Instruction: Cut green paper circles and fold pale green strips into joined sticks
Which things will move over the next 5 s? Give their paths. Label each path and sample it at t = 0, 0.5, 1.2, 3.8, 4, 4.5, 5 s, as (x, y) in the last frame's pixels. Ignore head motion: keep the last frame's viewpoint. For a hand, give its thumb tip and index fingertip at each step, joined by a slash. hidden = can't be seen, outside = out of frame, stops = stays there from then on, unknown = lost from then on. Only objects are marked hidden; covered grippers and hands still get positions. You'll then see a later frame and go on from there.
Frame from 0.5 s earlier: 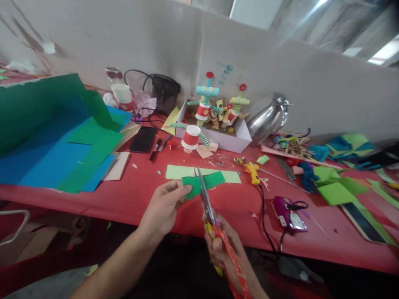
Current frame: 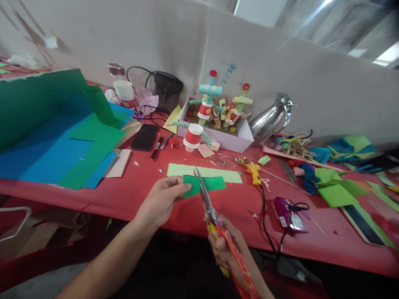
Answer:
scissors with red and yellow handles: (216, 224) (219, 223) (225, 195) hidden (225, 235) (227, 237) (232, 207)
green paper piece cut into a circle: (193, 185) (190, 185) (199, 198) (189, 192) (189, 193) (190, 194) (195, 201)
larger green paper offcut: hidden (214, 188) hidden (193, 207) stops
left hand: (194, 185)/(183, 190) (192, 184)/(184, 187) (203, 200)/(199, 196) (193, 196)/(188, 195) (192, 199)/(191, 195) (193, 199)/(192, 195) (196, 205)/(197, 201)
right hand: (214, 237)/(204, 222) (212, 238)/(206, 222) (206, 201)/(213, 186) unknown

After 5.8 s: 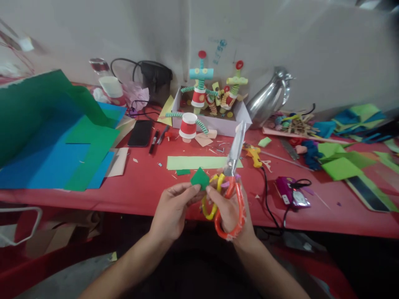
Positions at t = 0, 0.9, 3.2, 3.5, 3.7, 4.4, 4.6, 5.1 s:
scissors with red and yellow handles: (228, 180) (222, 199) hidden hidden (228, 221) (233, 224) stops
green paper piece cut into a circle: (200, 179) (191, 174) (188, 186) (187, 188) (186, 191) (185, 196) stops
left hand: (201, 186)/(199, 188) (191, 178)/(189, 180) (187, 189)/(180, 189) (185, 191)/(177, 192) (183, 194)/(175, 194) (180, 198)/(172, 199) stops
right hand: (208, 186)/(212, 188) (217, 200)/(210, 197) unknown

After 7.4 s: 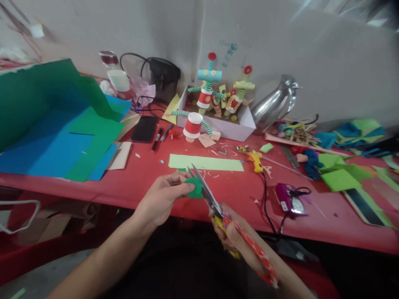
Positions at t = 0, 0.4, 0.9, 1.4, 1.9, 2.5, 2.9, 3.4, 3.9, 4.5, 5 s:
scissors with red and yellow handles: hidden (225, 220) (228, 220) (232, 220) (233, 221) (234, 192) (233, 183) (231, 196) (220, 213) (219, 212) (210, 213)
green paper piece cut into a circle: (194, 186) (192, 189) (190, 191) (190, 195) (189, 196) (191, 175) (204, 187) (196, 181) (194, 179) (190, 175) (191, 173)
left hand: (198, 184)/(188, 188) (197, 188)/(189, 190) (194, 191)/(187, 190) (194, 194)/(187, 195) (194, 195)/(189, 196) (190, 171)/(189, 174) (205, 185)/(204, 186) (201, 183)/(194, 184) (198, 182)/(193, 181) (193, 175)/(188, 177) (193, 173)/(191, 173)

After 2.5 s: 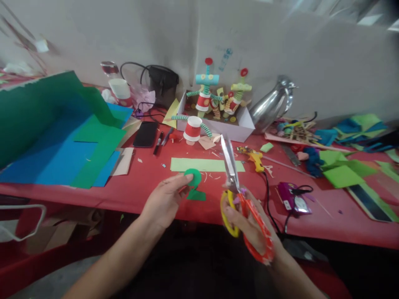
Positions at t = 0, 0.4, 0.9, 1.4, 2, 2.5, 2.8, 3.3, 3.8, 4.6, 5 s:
scissors with red and yellow handles: (236, 193) (232, 184) (231, 197) (222, 213) (221, 212) (213, 214) (213, 215) (233, 185) (238, 179) stops
green paper piece cut into a circle: (193, 178) (206, 188) (198, 183) (196, 181) (192, 177) (193, 176) (194, 176) (156, 174) (172, 164) (174, 153) (176, 153)
larger green paper offcut: (197, 196) (197, 196) (197, 196) (197, 196) (197, 196) (197, 196) (197, 196) (197, 196) (194, 194) (190, 192) (194, 204)
small green paper scrap: (185, 173) (185, 173) (185, 173) (185, 173) (185, 173) (185, 173) (185, 173) (185, 173) (183, 173) (189, 181) (191, 199)
left hand: (192, 174)/(191, 176) (207, 187)/(206, 188) (203, 185)/(196, 186) (200, 184)/(195, 183) (195, 178)/(190, 180) (195, 176)/(193, 175) (195, 177)/(194, 177) (157, 174)/(152, 177) (177, 165)/(172, 165) (178, 154)/(171, 155) (179, 153)/(173, 155)
right hand: (223, 205)/(223, 193) (213, 188)/(219, 177) (229, 196)/(217, 192) (227, 215)/(209, 212) (224, 216)/(208, 212) (210, 215)/(206, 226) (209, 216)/(205, 227) (231, 188)/(236, 179) (180, 194)/(183, 175) (188, 203)/(185, 187) (189, 222)/(185, 202)

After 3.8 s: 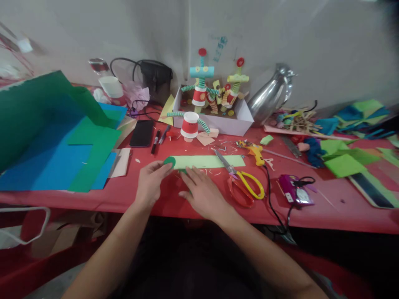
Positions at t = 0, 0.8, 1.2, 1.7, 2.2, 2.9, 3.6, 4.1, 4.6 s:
green paper piece cut into a circle: (170, 163) (172, 152) (174, 151) (174, 150) (186, 150) (199, 147) stops
larger green paper offcut: (196, 192) (191, 190) (195, 202) (190, 236) hidden hidden hidden hidden hidden
small green paper scrap: (182, 171) (188, 179) (191, 198) hidden hidden hidden hidden hidden hidden
left hand: (175, 164)/(170, 164) (176, 152)/(169, 153) (177, 151)/(171, 153) (177, 152)/(173, 152) (188, 152)/(185, 152) (198, 150)/(199, 140) (200, 152)/(200, 143) (198, 150)/(195, 149) (199, 150)/(195, 149)
right hand: (180, 193)/(182, 174) (189, 201)/(185, 186) (191, 220)/(186, 200) (197, 241)/(189, 239) unknown

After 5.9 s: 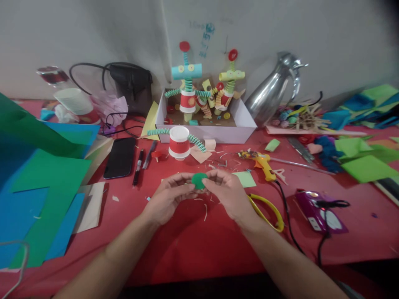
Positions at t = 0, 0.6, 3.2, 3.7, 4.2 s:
scissors with red and yellow handles: (254, 203) (242, 200) (223, 215) (235, 216) hidden
green paper piece cut into a circle: (199, 181) (189, 182) (181, 187) (183, 189) (174, 178)
left hand: (196, 185)/(196, 178) (190, 180)/(186, 183) (183, 182)/(175, 188) (186, 186)/(178, 190) (175, 176)/(169, 182)
right hand: (201, 181)/(203, 180) (251, 214)/(247, 194) (223, 231)/(212, 209) (240, 230)/(228, 210) unknown

